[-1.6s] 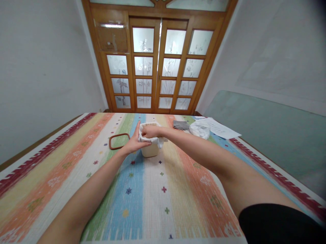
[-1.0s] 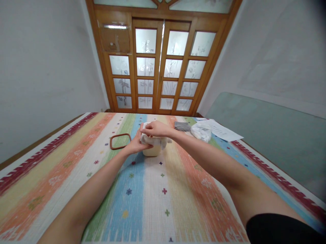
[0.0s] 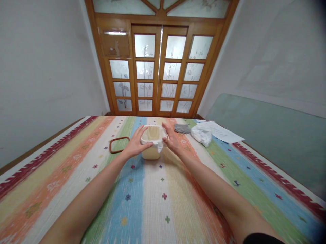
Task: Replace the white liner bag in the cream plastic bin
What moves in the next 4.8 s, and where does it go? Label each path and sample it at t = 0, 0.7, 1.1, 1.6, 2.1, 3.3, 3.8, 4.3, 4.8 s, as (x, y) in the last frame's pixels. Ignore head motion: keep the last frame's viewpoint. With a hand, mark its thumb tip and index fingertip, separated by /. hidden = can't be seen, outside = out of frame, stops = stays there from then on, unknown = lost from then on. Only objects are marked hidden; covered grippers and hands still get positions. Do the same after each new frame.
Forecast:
white liner bag: (153, 136) (149, 137) (148, 143) (149, 141) (147, 142) (147, 142) (148, 144) (147, 142) (149, 139)
left hand: (153, 144)/(149, 128) (140, 125)/(141, 123) (159, 139)/(158, 142) (157, 143)/(155, 144) (156, 147)/(155, 146) (154, 129)/(149, 132) (142, 126)/(140, 128) unknown
right hand: (163, 138)/(162, 123) (156, 146)/(161, 124) (157, 148)/(162, 125) (160, 148)/(160, 125) (164, 136)/(159, 126) (157, 147)/(157, 132) (170, 134)/(169, 129) (150, 151)/(151, 133) (154, 150)/(153, 135)

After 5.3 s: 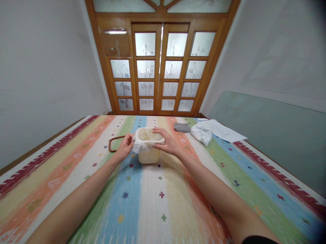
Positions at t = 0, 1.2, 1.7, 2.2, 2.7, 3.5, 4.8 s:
cream plastic bin: (149, 146) (149, 146) (149, 147) (149, 149) (149, 149) (145, 150) (153, 155)
white liner bag: (148, 138) (148, 136) (149, 138) (149, 140) (149, 141) (145, 141) (154, 150)
left hand: (138, 141)/(135, 140) (136, 139)/(135, 143) (137, 142)/(134, 131) (141, 150)/(136, 130) (149, 156)/(138, 131) (145, 152)/(135, 130) (151, 168)/(142, 133)
right hand: (153, 147)/(152, 133) (153, 147)/(153, 134) (152, 151)/(153, 131) (154, 152)/(156, 127) (153, 154)/(156, 128) (153, 154)/(154, 128) (167, 129)/(152, 134)

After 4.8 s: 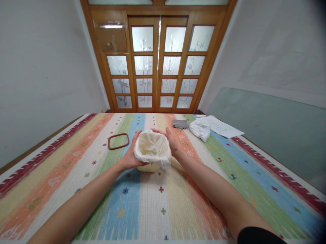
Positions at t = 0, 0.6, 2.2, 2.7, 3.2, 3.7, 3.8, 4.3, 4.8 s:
cream plastic bin: (152, 152) (153, 152) (149, 151) (141, 143) stops
white liner bag: (153, 147) (153, 148) (150, 144) (141, 136) stops
left hand: (150, 164)/(140, 130) (150, 165)/(142, 130) (148, 160)/(139, 131) (145, 149)/(128, 128) (141, 146)/(126, 128) (144, 146)/(127, 127) (144, 145)/(126, 127) (145, 147)/(126, 128) (144, 147)/(128, 130)
right hand: (166, 126)/(151, 131) (163, 128)/(151, 135) (163, 128)/(150, 135) (159, 134)/(157, 131) (155, 139)/(156, 143) (151, 145)/(151, 146) (150, 146)/(149, 146) (147, 148)/(143, 147) (145, 150)/(142, 148)

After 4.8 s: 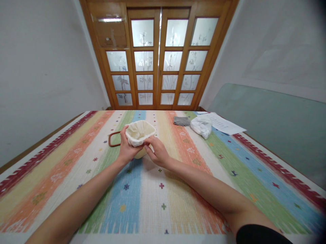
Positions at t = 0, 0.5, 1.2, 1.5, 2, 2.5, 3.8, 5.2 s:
cream plastic bin: (141, 139) (145, 144) (142, 143) (141, 141) (140, 139) (140, 141) (140, 143) (139, 160)
white liner bag: (141, 131) (145, 136) (141, 133) (140, 132) (139, 132) (139, 132) (137, 132) (141, 145)
left hand: (145, 144)/(128, 127) (145, 150)/(134, 127) (141, 142)/(130, 125) (145, 144)/(127, 124) (144, 143)/(125, 125) (143, 143)/(126, 125) (136, 141)/(128, 125) (129, 148)/(141, 139)
right hand: (146, 147)/(143, 145) (161, 127)/(159, 125) (149, 146)/(152, 137) (147, 143)/(149, 145) (148, 142)/(151, 145) (149, 141)/(149, 143) (158, 135)/(153, 134) (156, 152)/(143, 147)

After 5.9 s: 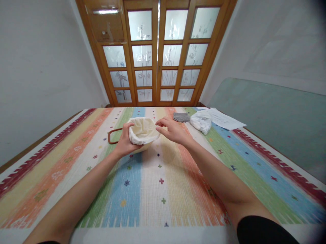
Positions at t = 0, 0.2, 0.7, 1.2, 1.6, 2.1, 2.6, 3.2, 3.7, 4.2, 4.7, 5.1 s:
cream plastic bin: (143, 134) (147, 135) (147, 141) (147, 141) (148, 143) (146, 138) (140, 144) (143, 149) (144, 137) (126, 126) (125, 128) (124, 129)
white liner bag: (143, 131) (147, 133) (151, 140) (152, 140) (153, 142) (148, 137) (138, 128) (143, 135) (143, 130) (121, 117) (122, 119) (122, 120)
brown bin rim ring: (118, 136) (118, 136) (118, 136) (118, 136) (118, 136) (118, 136) (118, 136) (118, 136) (118, 136) (118, 136) (122, 137) (148, 129)
left hand: (143, 145)/(134, 125) (147, 148)/(142, 129) (156, 152)/(154, 140) (154, 153)/(151, 145) (154, 157)/(150, 150) (151, 152)/(140, 138) (125, 133)/(133, 129) (132, 139)/(136, 129) (143, 143)/(132, 127) (125, 126)/(110, 117) unknown
right hand: (157, 127)/(156, 127) (155, 132)/(160, 132) (154, 132)/(155, 133) (149, 134)/(149, 137) (150, 136)/(150, 139) (150, 132)/(150, 138) (160, 122)/(154, 120) (155, 130)/(150, 135) (157, 125)/(151, 123) (151, 130)/(148, 132) (130, 141)/(131, 138) (153, 135)/(154, 135)

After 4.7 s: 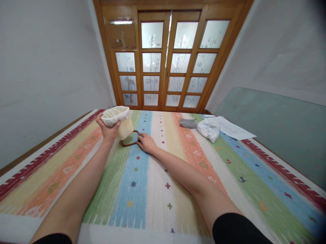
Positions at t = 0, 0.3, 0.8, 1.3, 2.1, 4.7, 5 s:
cream plastic bin: (134, 130) (133, 131) (156, 132) (158, 132) (159, 133) (148, 132) (152, 134)
white liner bag: (132, 121) (132, 123) (156, 125) (158, 126) (159, 125) (148, 122) (152, 125)
brown bin rim ring: (130, 138) (155, 133) (168, 133) (168, 133) (168, 133) (172, 117) (173, 112)
right hand: (137, 143)/(138, 141) (159, 139)/(161, 139) (168, 121)/(167, 127) (167, 122)/(168, 127) unknown

